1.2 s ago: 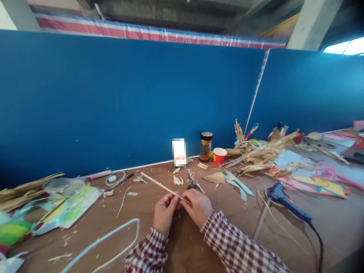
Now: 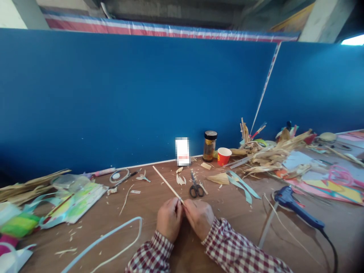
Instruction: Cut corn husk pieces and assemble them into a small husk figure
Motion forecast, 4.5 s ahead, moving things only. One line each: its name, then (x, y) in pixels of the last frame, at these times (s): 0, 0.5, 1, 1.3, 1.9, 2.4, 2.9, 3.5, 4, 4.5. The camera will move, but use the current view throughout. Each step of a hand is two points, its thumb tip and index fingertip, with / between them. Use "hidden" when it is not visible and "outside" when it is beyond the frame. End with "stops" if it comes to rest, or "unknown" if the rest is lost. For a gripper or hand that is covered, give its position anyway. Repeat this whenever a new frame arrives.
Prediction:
thin wooden stick: (172, 188) (166, 187) (163, 188) (168, 188) (175, 189) (193, 199) (191, 201) (191, 201) (192, 200) (195, 199)
left hand: (180, 202)/(183, 207) (183, 198)/(186, 196) (176, 195)/(178, 192) (179, 197)/(181, 195) (185, 200)/(188, 202) (193, 206)/(199, 212) (195, 211)/(200, 216) (197, 211)/(196, 215) (196, 209)/(197, 215) (193, 206)/(195, 211)
right hand: (185, 205)/(187, 210) (186, 203)/(185, 205) (190, 199)/(189, 193) (190, 196)/(193, 207) (199, 188)/(196, 182) (192, 191)/(191, 194) (189, 195)/(189, 198) (190, 193)/(189, 198) (190, 193)/(189, 198) (195, 188)/(192, 191)

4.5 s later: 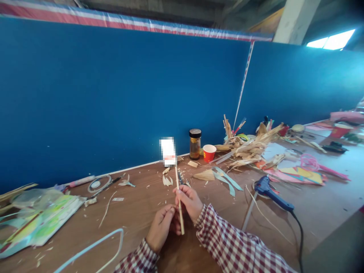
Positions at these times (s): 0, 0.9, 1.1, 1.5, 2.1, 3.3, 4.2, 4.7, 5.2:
thin wooden stick: (179, 199) (187, 185) (176, 182) stops
left hand: (177, 207)/(180, 212) (162, 199)/(165, 197) (162, 200)/(165, 197) (166, 201)/(169, 199) (168, 201)/(171, 199) (165, 200)/(166, 195) (164, 200)/(167, 197) (133, 201)/(138, 200) (133, 199)/(135, 196)
right hand: (178, 189)/(176, 192) (187, 186)/(184, 179) (177, 199)/(173, 198) (169, 220)/(170, 217) (168, 221)/(169, 215) (182, 191)/(181, 189) (166, 183)/(168, 182) (132, 185)/(133, 184) (132, 182)/(133, 183)

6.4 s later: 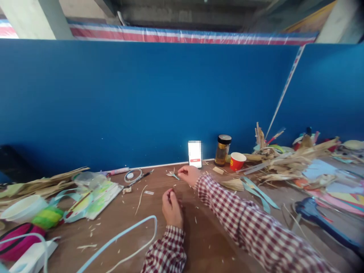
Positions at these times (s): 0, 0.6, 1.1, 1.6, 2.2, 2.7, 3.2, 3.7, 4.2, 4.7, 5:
right hand: (179, 174)/(178, 174) (218, 195)/(215, 191) (218, 220)/(211, 207) outside outside outside (222, 230)/(222, 224) (212, 198)/(213, 194) (214, 199)/(216, 196) (212, 198)/(213, 196) (224, 203)/(225, 200)

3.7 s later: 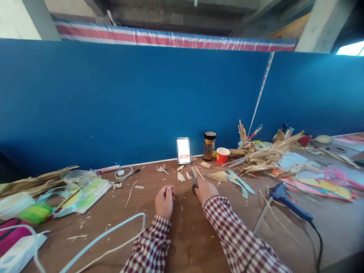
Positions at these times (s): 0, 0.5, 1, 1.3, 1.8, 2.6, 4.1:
right hand: (197, 188)/(198, 184) (198, 189)/(200, 187) (196, 188)/(198, 186) (204, 189)/(206, 187) (216, 191)/(219, 189) (227, 211)/(225, 205) (191, 177)/(192, 177)

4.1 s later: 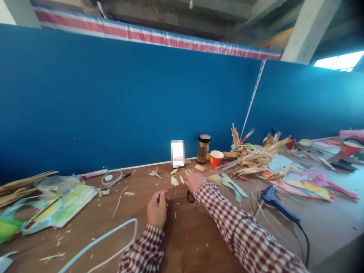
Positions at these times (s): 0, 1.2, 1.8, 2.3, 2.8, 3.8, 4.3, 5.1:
small leaf-shaped husk piece: (182, 180) (180, 180) (178, 179) hidden hidden (179, 181) (181, 201) (177, 195)
left hand: (164, 192)/(167, 192) (165, 191)/(168, 192) (165, 191)/(168, 192) (165, 192)/(168, 192) (165, 192)/(169, 192) (164, 191)/(167, 190) (179, 201)/(182, 201) (178, 198)/(177, 199)
right hand: (186, 182)/(186, 181) (183, 182)/(183, 181) (178, 179)/(180, 177) unknown

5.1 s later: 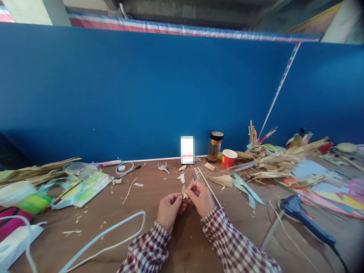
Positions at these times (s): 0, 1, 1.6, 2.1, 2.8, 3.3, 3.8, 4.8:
right hand: (187, 189)/(190, 190) (184, 193)/(184, 195) stops

